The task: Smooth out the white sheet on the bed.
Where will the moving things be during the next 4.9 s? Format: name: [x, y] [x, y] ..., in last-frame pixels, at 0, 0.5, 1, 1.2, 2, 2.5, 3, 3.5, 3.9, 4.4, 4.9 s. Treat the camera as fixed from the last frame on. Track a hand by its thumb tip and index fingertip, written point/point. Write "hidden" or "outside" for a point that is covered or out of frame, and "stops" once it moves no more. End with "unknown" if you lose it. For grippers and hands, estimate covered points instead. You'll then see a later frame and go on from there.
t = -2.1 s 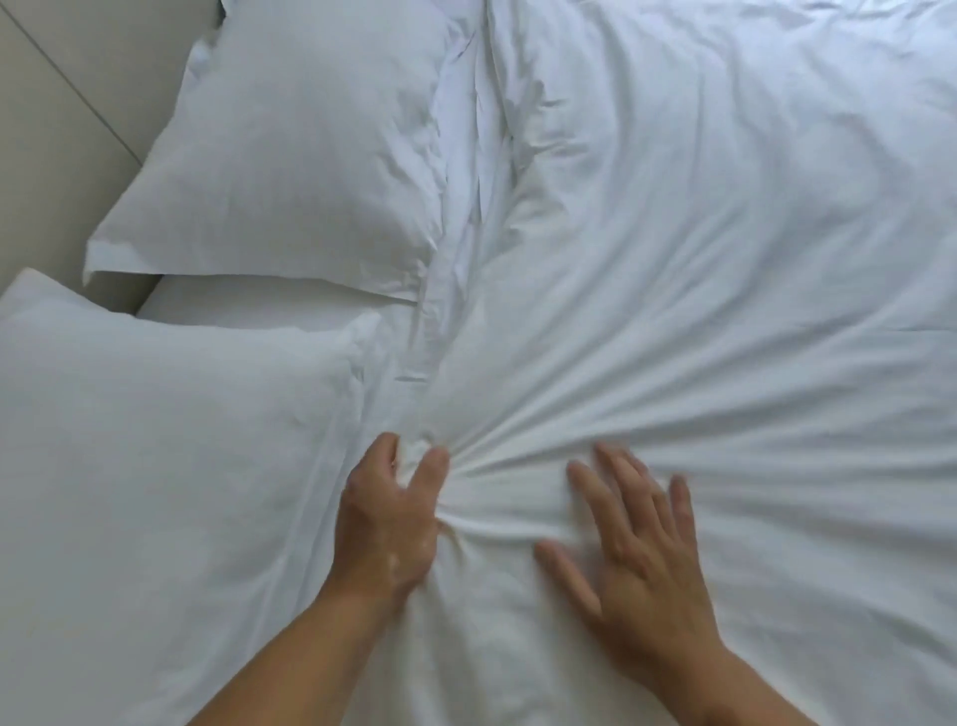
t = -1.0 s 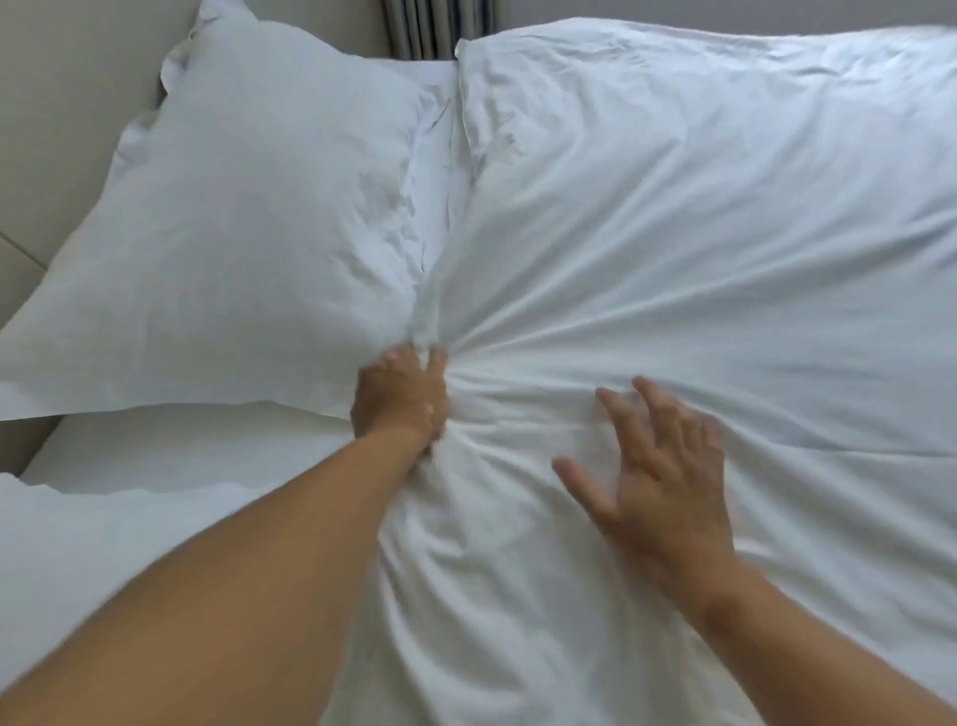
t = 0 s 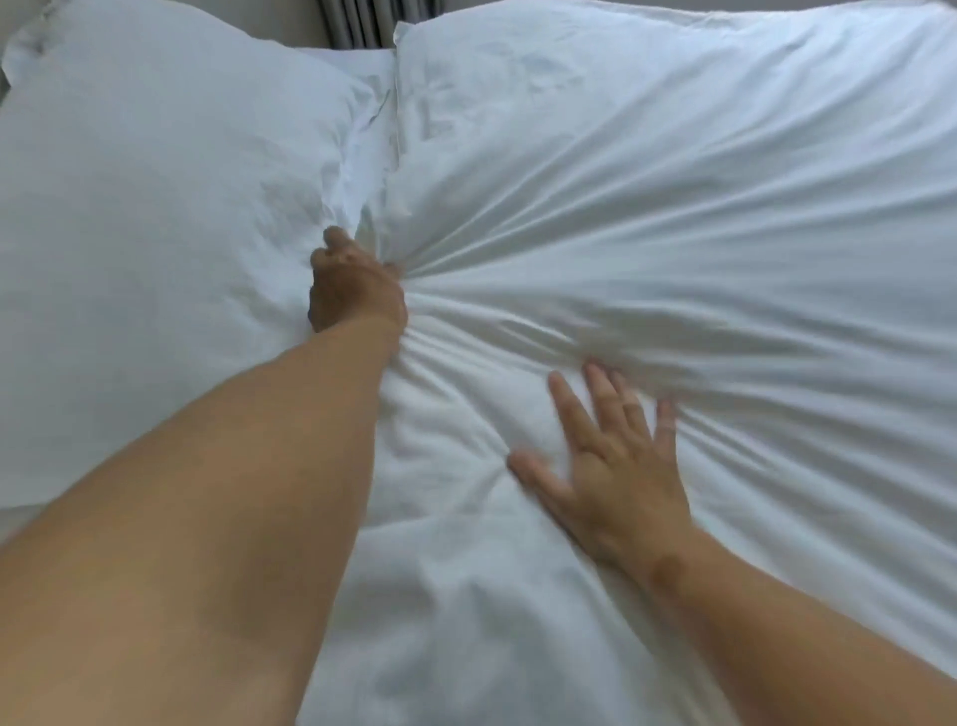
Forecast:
white duvet: [673, 464] [666, 454] [811, 593] [866, 710] outside hidden hidden hidden hidden hidden hidden
left hand: [392, 266]/[350, 253] [545, 402]/[538, 345] [510, 572]/[495, 490] outside/[456, 671] unknown
right hand: [518, 453]/[558, 375] [522, 453]/[551, 380] outside/[569, 586] outside unknown

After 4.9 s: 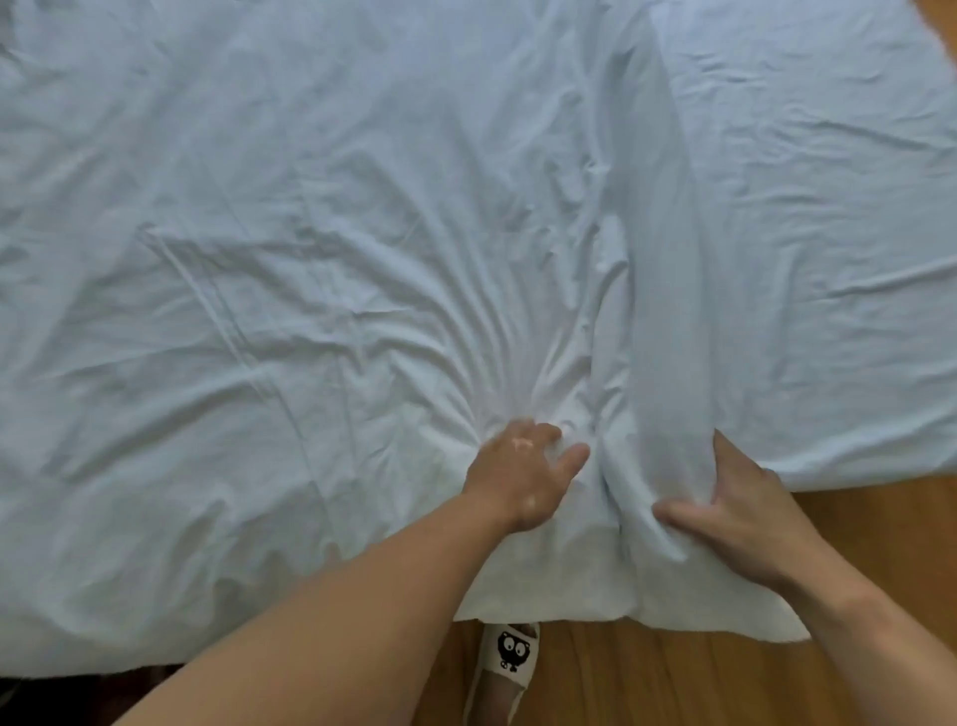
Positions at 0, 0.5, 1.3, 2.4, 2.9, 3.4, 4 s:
white duvet: [359, 240] [129, 131] outside [39, 288] [76, 242] [160, 42] [207, 48]
left hand: [581, 441]/[558, 424] [253, 376]/[232, 372] outside outside outside outside outside/[28, 37]
right hand: [648, 505]/[660, 428] [175, 584]/[185, 509] outside outside outside [76, 173]/[102, 133] [29, 87]/[74, 45]

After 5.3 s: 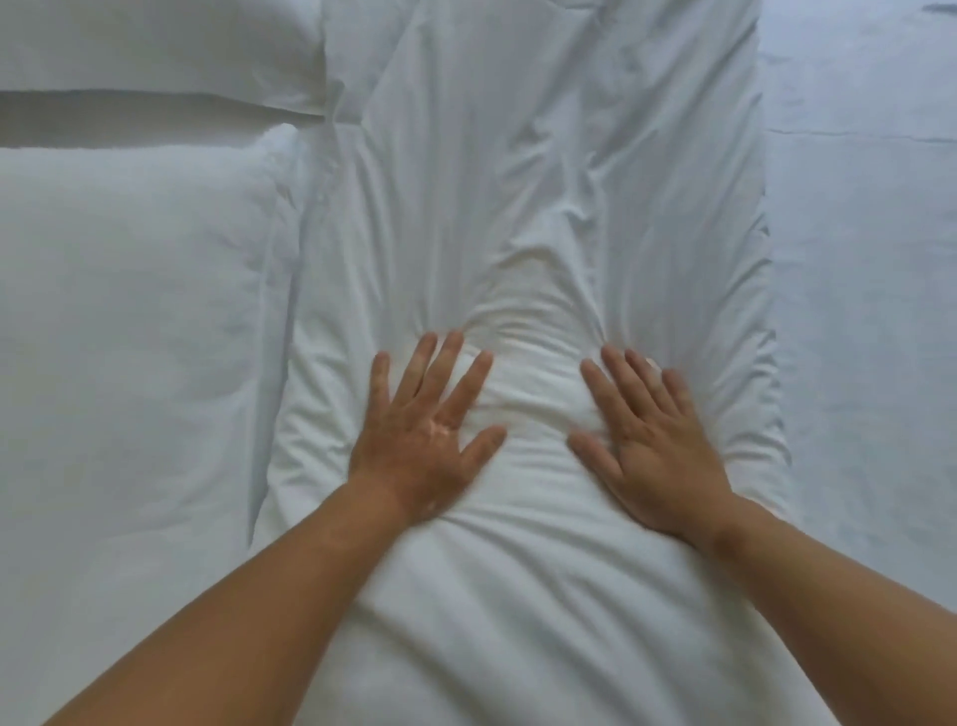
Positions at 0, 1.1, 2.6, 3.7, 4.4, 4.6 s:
white duvet: [546, 269] [570, 648] outside stops
left hand: [499, 426]/[482, 352] outside outside outside outside outside
right hand: [574, 435]/[587, 367] outside unknown

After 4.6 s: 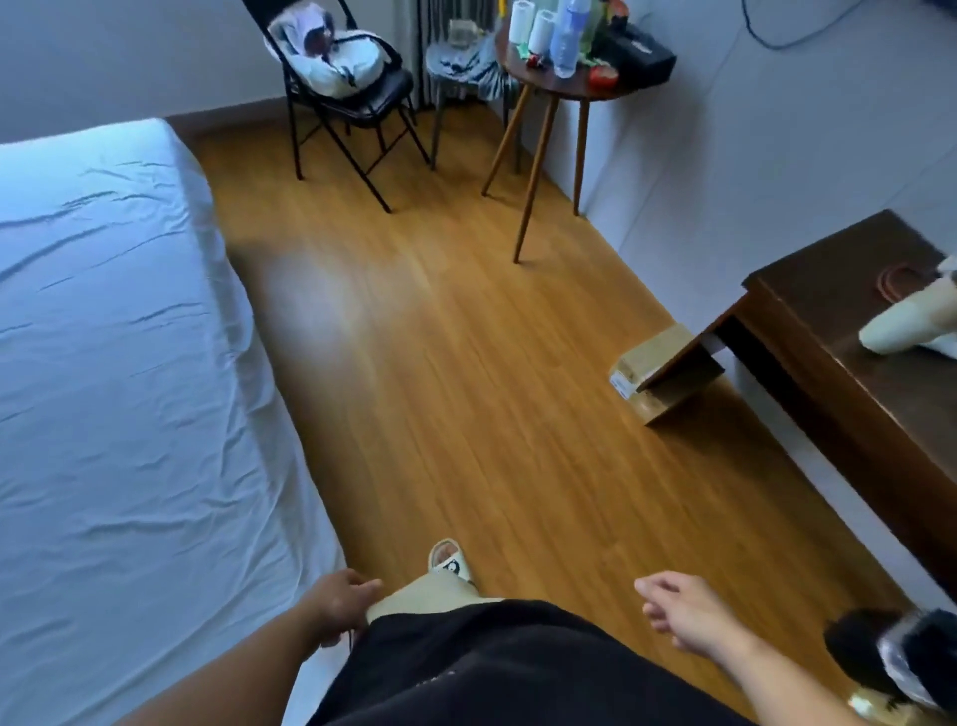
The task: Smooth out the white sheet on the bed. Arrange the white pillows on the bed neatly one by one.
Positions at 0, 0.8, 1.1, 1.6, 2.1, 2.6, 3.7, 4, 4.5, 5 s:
left hand: [379, 580]/[371, 601] [305, 253]/[310, 268] [283, 209]/[288, 225] [186, 90]/[193, 101] [112, 32]/[123, 45] outside outside outside outside outside
right hand: [638, 591]/[637, 605] [471, 202]/[479, 208] [411, 135]/[420, 142] [303, 41]/[312, 49] outside outside outside outside outside outside

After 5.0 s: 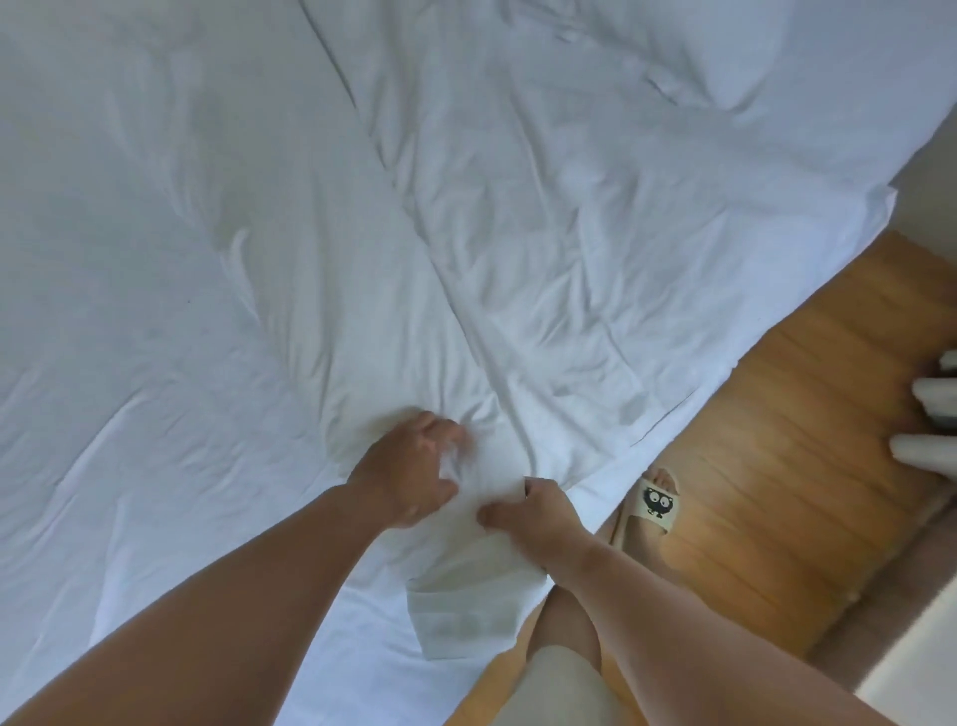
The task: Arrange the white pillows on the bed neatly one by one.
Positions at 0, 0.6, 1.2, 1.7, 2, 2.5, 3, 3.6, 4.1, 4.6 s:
white duvet: [419, 225] [395, 67] [683, 81] [616, 84] [557, 99] [553, 176] [563, 177] [492, 95] outside [336, 33]
left hand: [452, 486]/[464, 443] [561, 292]/[564, 245] [819, 61]/[744, 39] [744, 167]/[699, 142] [716, 157]/[680, 105] [636, 399]/[592, 423] [646, 436]/[649, 467] [602, 232]/[527, 244] [497, 73]/[462, 89] [420, 47]/[404, 63]
right hand: [477, 522]/[494, 516] [716, 384]/[715, 370] [928, 109]/[914, 107] [827, 226]/[818, 218] [841, 212]/[842, 204] [835, 217]/[844, 221] [890, 193]/[889, 219] [707, 74]/[700, 57] [551, 49]/[557, 48] [452, 69]/[471, 59]

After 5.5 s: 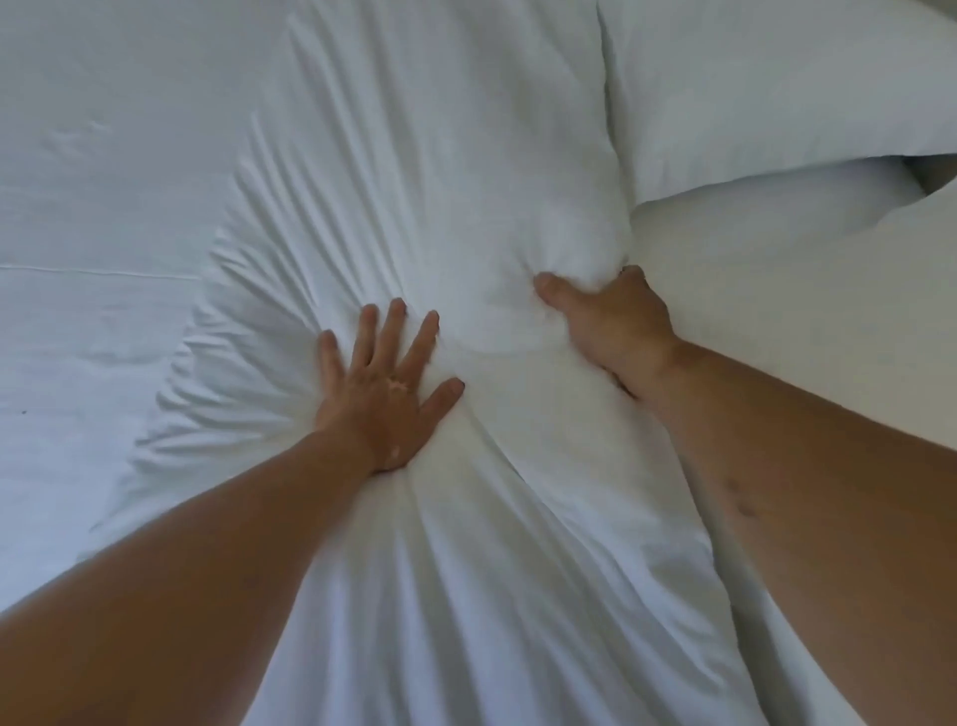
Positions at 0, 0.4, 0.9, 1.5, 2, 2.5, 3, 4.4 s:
white duvet: [434, 314] [444, 260] [409, 314] [359, 518] outside hidden hidden hidden
left hand: [458, 380]/[431, 312] [402, 361]/[386, 292] [350, 369]/[328, 309] [318, 705]/[326, 568] outside unknown
right hand: [541, 270]/[606, 278] [623, 252]/[668, 271] [459, 348]/[480, 291] [460, 692]/[505, 534] outside unknown

